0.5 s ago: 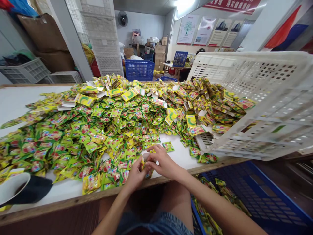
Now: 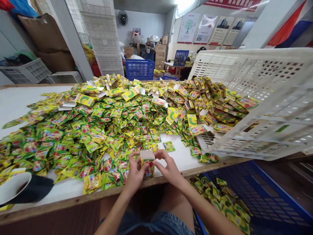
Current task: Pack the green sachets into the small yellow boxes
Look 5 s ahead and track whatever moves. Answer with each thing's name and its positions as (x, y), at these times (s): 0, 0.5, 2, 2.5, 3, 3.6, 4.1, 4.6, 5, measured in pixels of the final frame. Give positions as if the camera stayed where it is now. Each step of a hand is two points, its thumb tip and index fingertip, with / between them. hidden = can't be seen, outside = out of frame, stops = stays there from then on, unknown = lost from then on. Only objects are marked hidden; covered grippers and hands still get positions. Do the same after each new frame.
small yellow box: (148, 166) (147, 166) (219, 195) hidden hidden hidden hidden hidden hidden
small yellow box: (198, 130) (198, 130) (198, 130) (190, 128) (139, 170) (140, 169) (142, 166) (142, 168) (143, 169)
green sachet: (169, 147) (169, 147) (169, 147) (169, 147) (169, 147) (167, 147) (151, 144) (140, 155) (140, 156)
yellow-green sachet: (153, 148) (153, 148) (153, 148) (153, 148) (153, 149) (167, 148) (153, 145) (142, 155) (141, 156)
left hand: (148, 162)/(141, 154) (146, 162)/(145, 156) (146, 164)/(147, 160) (145, 164)/(144, 157) (143, 163)/(145, 160) (144, 162)/(144, 159) (148, 161)/(148, 160) stops
right hand: (154, 161)/(152, 157) (151, 159)/(149, 161) (189, 152)/(188, 149) (182, 135)/(178, 135) (152, 146)/(156, 145) (166, 146)/(171, 144) (151, 147)/(151, 141) (144, 156)/(140, 153) (143, 156)/(140, 151)

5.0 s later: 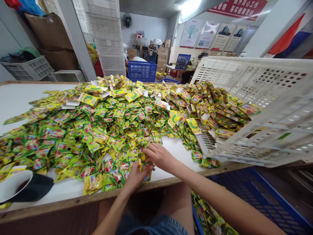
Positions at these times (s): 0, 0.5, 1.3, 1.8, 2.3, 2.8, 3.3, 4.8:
small yellow box: (146, 171) (146, 171) (146, 169) (149, 168) (148, 170) (149, 170) (163, 170) hidden
small yellow box: (174, 119) (174, 119) (174, 119) (174, 119) (174, 119) (174, 119) (174, 119) (145, 169)
left hand: (153, 166)/(151, 164) (152, 166)/(149, 161) (149, 165)/(141, 155) (148, 164)/(145, 157) (146, 165)/(145, 159) (148, 162)/(149, 161) (144, 167)/(144, 159) (149, 172)/(149, 168)
right hand: (146, 159)/(143, 153) (151, 159)/(148, 156) (152, 165)/(152, 158) (154, 160)/(152, 161) (150, 163)/(148, 161) (151, 161)/(149, 161) (170, 162)/(166, 163) (157, 145)/(156, 137)

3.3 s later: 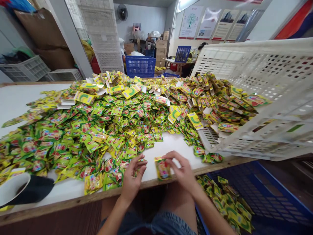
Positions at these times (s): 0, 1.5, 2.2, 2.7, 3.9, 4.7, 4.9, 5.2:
small yellow box: (174, 114) (145, 167) (143, 166) (138, 162) (144, 167) stops
small bunch of green sachets: (158, 137) (157, 137) (155, 160) (152, 159) (148, 152) (143, 155) (142, 155) (143, 160)
left hand: (144, 165)/(144, 157) (150, 170)/(149, 166) (148, 167)/(148, 163) (142, 161)/(143, 158) (149, 165)/(147, 161) (150, 167)/(149, 165) (149, 167)/(148, 166) (149, 166)/(147, 162)
right hand: (171, 160)/(166, 160) (157, 141)/(156, 134) (154, 161)/(152, 158) (155, 153)/(155, 154) (153, 153)/(147, 150) (144, 158)/(139, 155) (143, 158)/(137, 153) (144, 156)/(144, 155)

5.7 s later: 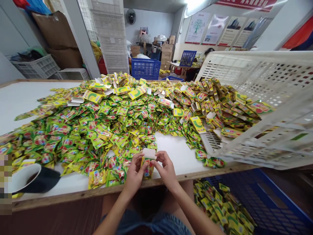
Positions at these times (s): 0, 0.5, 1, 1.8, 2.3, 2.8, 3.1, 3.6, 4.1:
small yellow box: (198, 125) (198, 125) (198, 125) (198, 125) (190, 122) (139, 159) (141, 159) (138, 158) (139, 157)
left hand: (147, 163)/(143, 156) (145, 162)/(145, 158) (145, 159)/(147, 158) (146, 166)/(148, 163) (142, 164)/(142, 156) (142, 165)/(141, 159) (144, 165)/(142, 159) (140, 163)/(136, 158) (139, 161)/(136, 156)
right hand: (153, 160)/(154, 155) (148, 160)/(146, 159) (148, 157)/(147, 157) (196, 143)/(196, 139) (188, 127)/(193, 121) (166, 138)/(163, 129) (171, 127)/(168, 119) (166, 137)/(167, 129) (173, 142)/(175, 140)

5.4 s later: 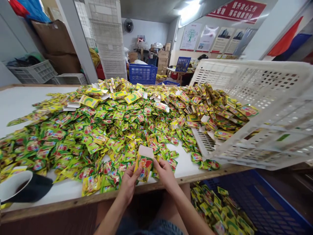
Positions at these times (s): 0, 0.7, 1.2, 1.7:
small yellow box: (144, 166) (145, 169) (146, 170) (148, 171)
small bunch of green sachets: (171, 155) (171, 155) (170, 154) (158, 159)
left hand: (142, 167)/(144, 163) (143, 166)/(146, 162) (147, 170)/(147, 165) (147, 172)/(148, 166)
right hand: (153, 158)/(151, 167) (153, 166)/(151, 162) (165, 155)/(165, 154) (157, 160)/(156, 161)

